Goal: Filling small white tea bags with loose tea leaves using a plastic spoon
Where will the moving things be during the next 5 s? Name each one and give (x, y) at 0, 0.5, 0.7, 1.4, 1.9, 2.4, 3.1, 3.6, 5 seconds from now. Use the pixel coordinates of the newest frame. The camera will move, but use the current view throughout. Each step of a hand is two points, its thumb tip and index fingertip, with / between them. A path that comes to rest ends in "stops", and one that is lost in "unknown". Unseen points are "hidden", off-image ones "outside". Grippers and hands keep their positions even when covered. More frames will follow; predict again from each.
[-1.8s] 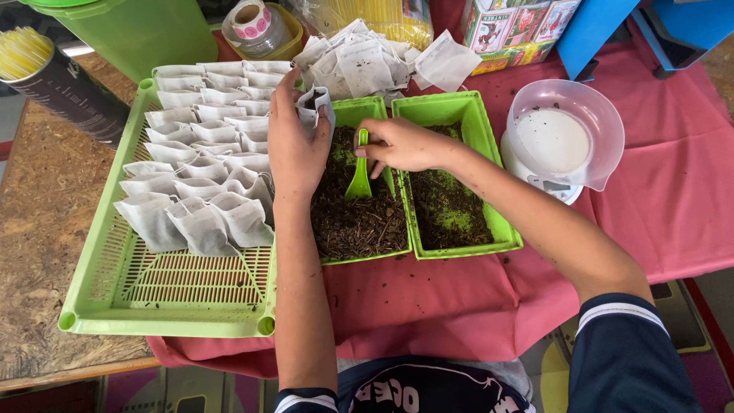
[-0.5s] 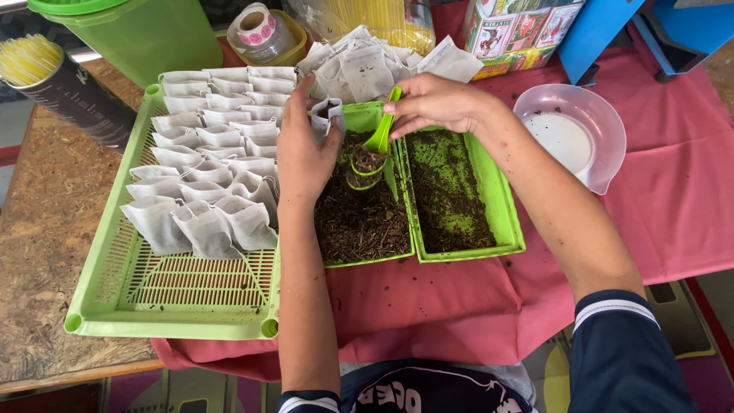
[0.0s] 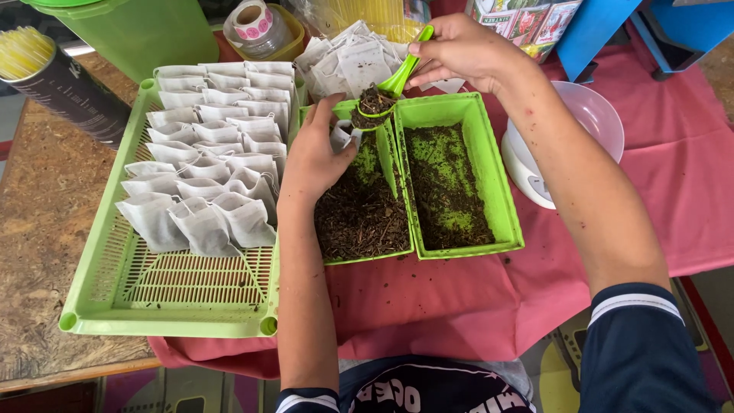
green plastic measuring spoon set: (390, 87) (381, 83) (383, 82) (378, 85) (375, 98) (406, 101) (410, 142) stops
small white tea bag: (345, 138) (350, 139) (351, 140) (350, 138) (353, 140) (348, 136) (345, 123) (414, 150) (443, 99)
left hand: (352, 144)/(344, 97) (352, 143)/(347, 94) (354, 144)/(348, 95) (354, 146)/(344, 94) (357, 147)/(348, 95) (351, 148)/(342, 88) (345, 121)/(330, 66) (403, 140)/(398, 78) (446, 121)/(429, 114)
right hand: (407, 52)/(405, 51) (403, 44)/(398, 39) (405, 43)/(401, 39) (392, 49)/(394, 44) (391, 104)/(384, 88) (431, 83)/(431, 66) (395, 116)/(388, 85) (418, 158)/(411, 141) (457, 122)/(451, 98)

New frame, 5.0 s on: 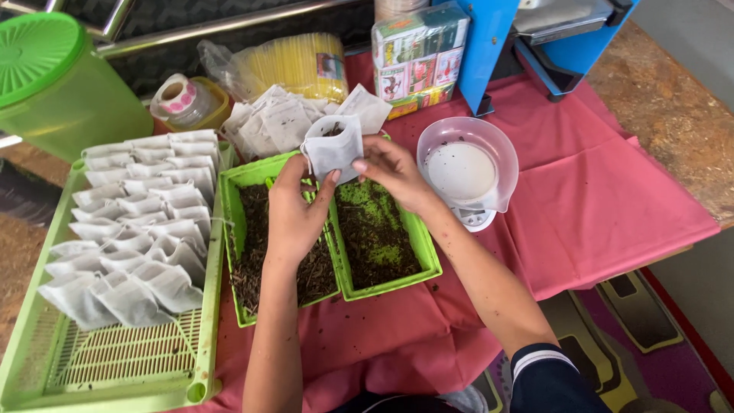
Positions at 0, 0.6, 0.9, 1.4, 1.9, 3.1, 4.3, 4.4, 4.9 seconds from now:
small white tea bag: (335, 149) (335, 160) (340, 168) (343, 177) (339, 181) (356, 144) (366, 141) (363, 145) (366, 148)
left hand: (334, 170)/(322, 165) (333, 166)/(324, 164) (333, 167)/(326, 166) (327, 167)/(333, 164) (329, 170)/(324, 174) (308, 164)/(310, 151) (321, 186)/(317, 167) (322, 181)/(316, 160) (320, 191)/(329, 162)
right hand: (356, 166)/(349, 146) (351, 169)/(347, 154) (348, 167)/(343, 149) (350, 163)/(345, 154) (351, 166)/(349, 164) (371, 146)/(379, 120) (381, 131)/(385, 112) (374, 137)/(378, 117) (381, 133)/(378, 117)

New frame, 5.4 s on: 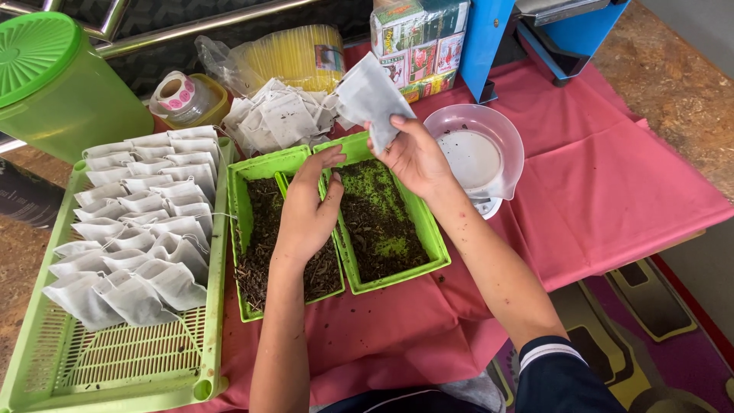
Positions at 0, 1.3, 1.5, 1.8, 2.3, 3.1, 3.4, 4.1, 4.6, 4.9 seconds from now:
small white tea bag: (375, 101) (344, 171) (350, 172) (345, 170) (346, 175) (346, 174) (347, 174) (335, 172) (343, 174) (330, 173)
left hand: (334, 178)/(341, 145) (335, 162)/(325, 169) (347, 166)/(336, 173) (337, 172)/(333, 165) (335, 166)/(330, 171) (336, 166)/(331, 165) (334, 167)/(331, 166) (322, 169)/(318, 169) (329, 170)/(323, 170) (314, 171)/(311, 173)
right hand: (394, 115)/(385, 110) (349, 161)/(346, 155) (353, 153)/(356, 152) (350, 161)/(349, 150) (351, 158)/(346, 149) (349, 157)/(347, 149) (349, 157)/(347, 151) (486, 228)/(478, 222) (494, 238)/(489, 210) (498, 234)/(491, 206)

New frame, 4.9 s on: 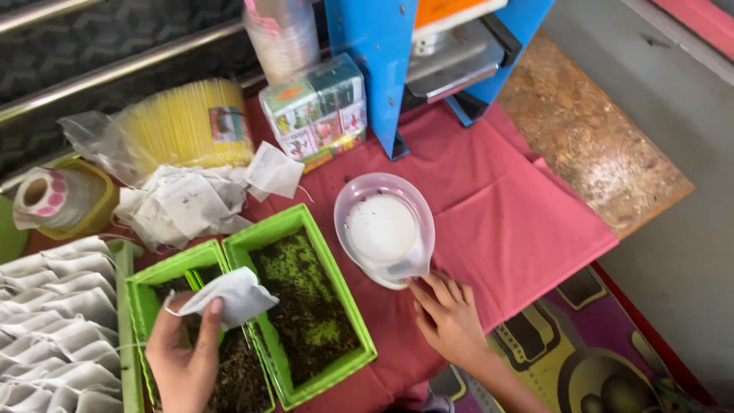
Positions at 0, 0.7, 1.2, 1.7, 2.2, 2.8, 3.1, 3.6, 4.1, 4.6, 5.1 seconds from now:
small white tea bag: (235, 298) (319, 319) (346, 285) (387, 251) (376, 212) (361, 199) (369, 205) (369, 199) (369, 199) (368, 204) (292, 275)
left hand: (216, 303)/(213, 301) (304, 316)/(301, 316) (327, 281)/(329, 285) (363, 248)/(366, 240) (362, 211)/(354, 208) (351, 208)/(347, 187) (355, 211)/(349, 192) (360, 218)/(340, 189) (357, 219)/(334, 195) (356, 220)/(333, 198) (314, 292)/(306, 263)
right hand: (418, 305)/(409, 280) (431, 305)/(427, 296) (442, 306)/(431, 300) (396, 254)/(394, 233) (385, 197)/(384, 194) (400, 155)/(395, 155) (391, 175)/(382, 168) (394, 171)/(382, 165) (394, 175)/(380, 168) (400, 176)/(381, 178) (354, 305)/(314, 278)

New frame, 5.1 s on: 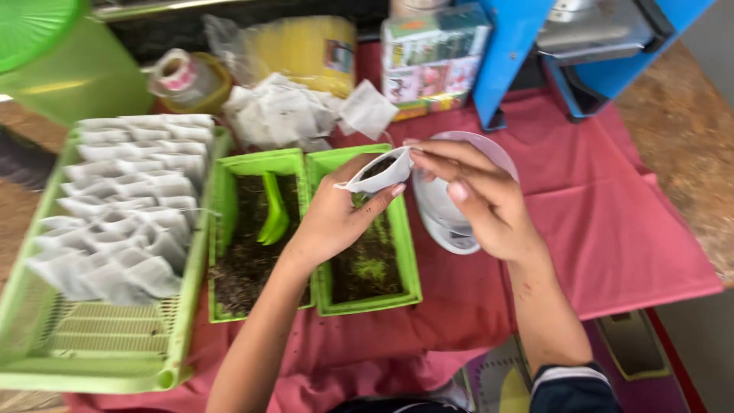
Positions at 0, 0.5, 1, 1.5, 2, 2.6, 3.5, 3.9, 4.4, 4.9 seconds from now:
small white tea bag: (380, 172) (295, 146) (309, 152) (328, 165) (321, 167) (322, 165) (329, 173) stops
left hand: (399, 189)/(398, 161) (296, 171)/(283, 145) (293, 175)/(287, 174) (310, 186)/(304, 178) (304, 188)/(302, 186) (304, 183)/(301, 179) (308, 188)/(305, 189) stops
right hand: (455, 183)/(416, 156) (319, 187)/(317, 155) (331, 185)/(334, 173) (328, 198)/(327, 175) (329, 192)/(325, 172) (329, 192)/(326, 167) (336, 194)/(331, 172) (334, 193)/(328, 172) (337, 195)/(333, 171) (339, 196)/(334, 168)

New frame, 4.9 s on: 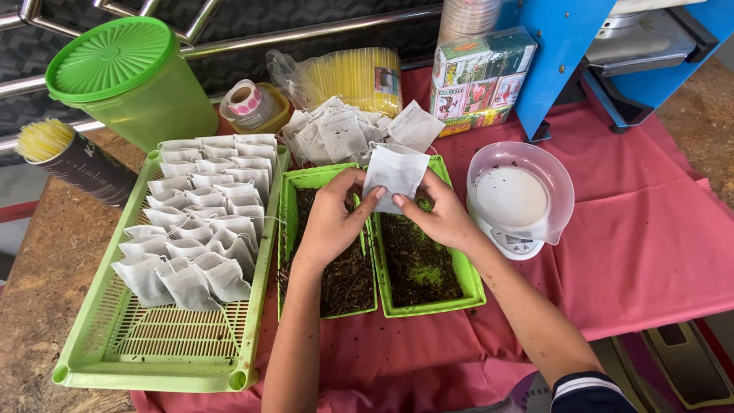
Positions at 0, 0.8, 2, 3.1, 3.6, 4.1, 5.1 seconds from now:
small white tea bag: (393, 178) (395, 177) (164, 301) (212, 283) (221, 289) (210, 298) (210, 298)
left hand: (380, 190)/(375, 187) (384, 197)/(376, 185) (200, 332)/(174, 334) (201, 315)/(181, 294) (220, 310)/(188, 299) (213, 307)/(166, 287) (395, 139)/(391, 117)
right hand: (401, 201)/(396, 174) (403, 198)/(402, 177) (137, 283)/(145, 274) (214, 268)/(215, 264) (223, 279)/(232, 273) (263, 255)/(264, 249) (415, 113)/(412, 106)

